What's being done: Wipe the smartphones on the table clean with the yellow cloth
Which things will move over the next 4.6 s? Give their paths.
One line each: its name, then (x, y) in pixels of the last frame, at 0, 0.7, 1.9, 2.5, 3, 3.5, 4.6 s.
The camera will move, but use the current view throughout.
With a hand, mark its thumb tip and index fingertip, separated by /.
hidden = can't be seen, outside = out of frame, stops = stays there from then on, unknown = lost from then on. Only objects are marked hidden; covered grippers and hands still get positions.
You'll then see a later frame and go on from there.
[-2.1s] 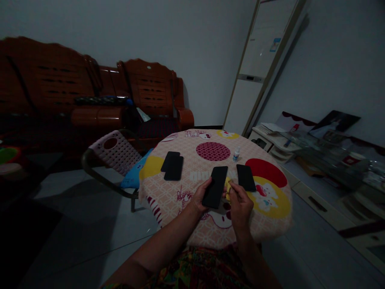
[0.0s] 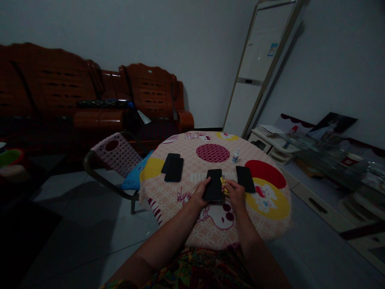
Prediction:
black smartphone with silver edge: (214, 185) (215, 185) (220, 183) (222, 185) (220, 184) (220, 185) (217, 182)
yellow cloth: (224, 185) (226, 183) (226, 179) (230, 174) (225, 179) stops
left hand: (211, 178)/(220, 182) (213, 178)/(221, 182) (220, 180)/(219, 172) (222, 183)/(221, 173) (222, 182)/(220, 173) (221, 182)/(220, 173) (217, 179)/(220, 174)
right hand: (225, 183)/(223, 181) (227, 180)/(224, 178) (230, 180)/(226, 174) (234, 177)/(230, 171) (229, 183)/(224, 177) stops

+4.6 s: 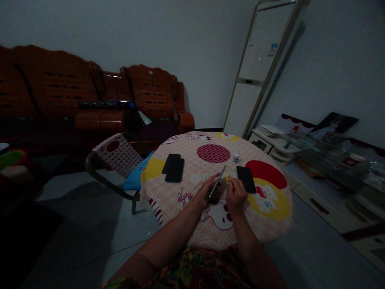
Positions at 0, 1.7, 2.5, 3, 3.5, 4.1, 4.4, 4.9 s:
black smartphone with silver edge: (217, 182) (218, 184) (218, 184) (219, 185) (216, 182) (208, 179) stops
yellow cloth: (228, 180) (222, 180) (221, 182) (225, 179) (229, 179) (220, 183) (214, 186) (214, 187)
left hand: (218, 180)/(220, 174) (220, 181)/(221, 174) (220, 180)/(220, 175) (221, 182)/(221, 176) (214, 176)/(221, 179) (202, 172)/(213, 175) stops
right hand: (232, 183)/(227, 177) (225, 187)/(219, 180) (224, 188)/(218, 181) (228, 186)/(221, 179) (232, 182)/(229, 175) (223, 188)/(220, 181) (216, 194)/(212, 188) (217, 193)/(213, 187)

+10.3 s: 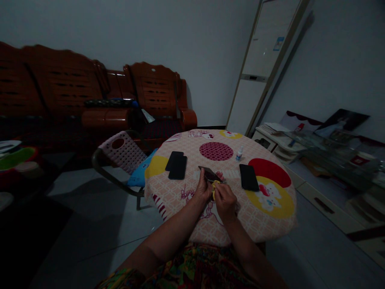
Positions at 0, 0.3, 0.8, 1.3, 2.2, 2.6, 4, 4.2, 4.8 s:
black smartphone with silver edge: (211, 174) (211, 174) (211, 174) (210, 174) (210, 174) (210, 173) (253, 172) (253, 172) (249, 175)
yellow cloth: (215, 187) (216, 187) (213, 187) (218, 186) (218, 186) (221, 189) (225, 193) stops
left hand: (204, 170)/(217, 172) (204, 170)/(216, 172) (205, 169)/(218, 173) (203, 169)/(214, 172) (202, 169)/(212, 171) (202, 167)/(215, 168) (224, 180)/(221, 171) (225, 181)/(223, 174) (226, 182)/(225, 178)
right hand: (218, 189)/(213, 183) (219, 189)/(214, 184) (216, 190)/(211, 184) (221, 188)/(216, 184) (222, 187)/(217, 183) (224, 186)/(222, 182) (247, 181)/(259, 174) (248, 182)/(259, 175) (245, 180)/(255, 178)

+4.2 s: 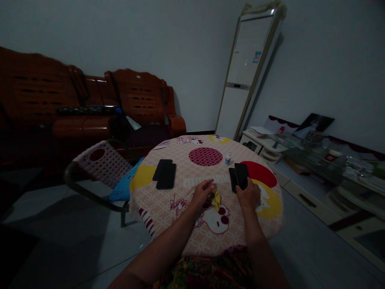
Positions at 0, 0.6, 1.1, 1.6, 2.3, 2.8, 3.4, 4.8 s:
yellow cloth: (216, 200) (216, 200) (216, 200) (212, 197) (213, 194) (215, 193) (220, 182) (216, 172)
black smartphone with blue edge: (166, 177) (166, 177) (166, 177) (172, 175) (206, 180) (204, 181) (207, 182) (212, 183)
left hand: (215, 187)/(213, 180) (217, 188)/(216, 184) (187, 175)/(185, 168) (177, 182)/(170, 169) (205, 181)/(206, 181) (198, 176)/(211, 178) (202, 177)/(213, 181) (216, 195)/(219, 180)
right hand: (238, 186)/(248, 177) (235, 184)/(244, 181) (224, 189)/(224, 183) (213, 200)/(210, 195) (217, 196)/(213, 194) (217, 196)/(214, 194) (222, 185)/(221, 178) (219, 175)/(214, 172)

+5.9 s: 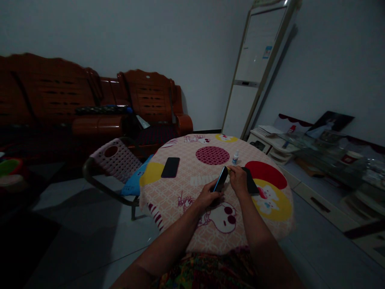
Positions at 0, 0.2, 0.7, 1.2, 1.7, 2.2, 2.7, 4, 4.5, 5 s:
yellow cloth: (229, 170) (230, 172) (218, 175) (219, 176) (217, 181) (225, 174) (217, 181) (227, 175) (218, 182) (228, 177)
black smartphone with blue edge: (220, 181) (220, 180) (215, 186) (216, 188) (216, 192) (217, 194) (216, 191) (217, 189) (214, 186) (216, 189)
left hand: (222, 195)/(225, 182) (221, 194)/(224, 183) (208, 178)/(219, 182) (213, 180)/(221, 185) (215, 182)/(221, 187) (217, 183)/(226, 190) (213, 181)/(220, 186) (214, 181)/(225, 187) (208, 179)/(217, 182) (212, 180)/(223, 186)
right hand: (232, 171)/(226, 168) (233, 174)/(227, 171) (221, 178)/(217, 175) (221, 181)/(218, 177) (220, 185)/(216, 180) (226, 177)/(222, 173) (221, 185)/(216, 181) (230, 179)/(225, 175) (222, 187)/(217, 183) (231, 180)/(226, 175)

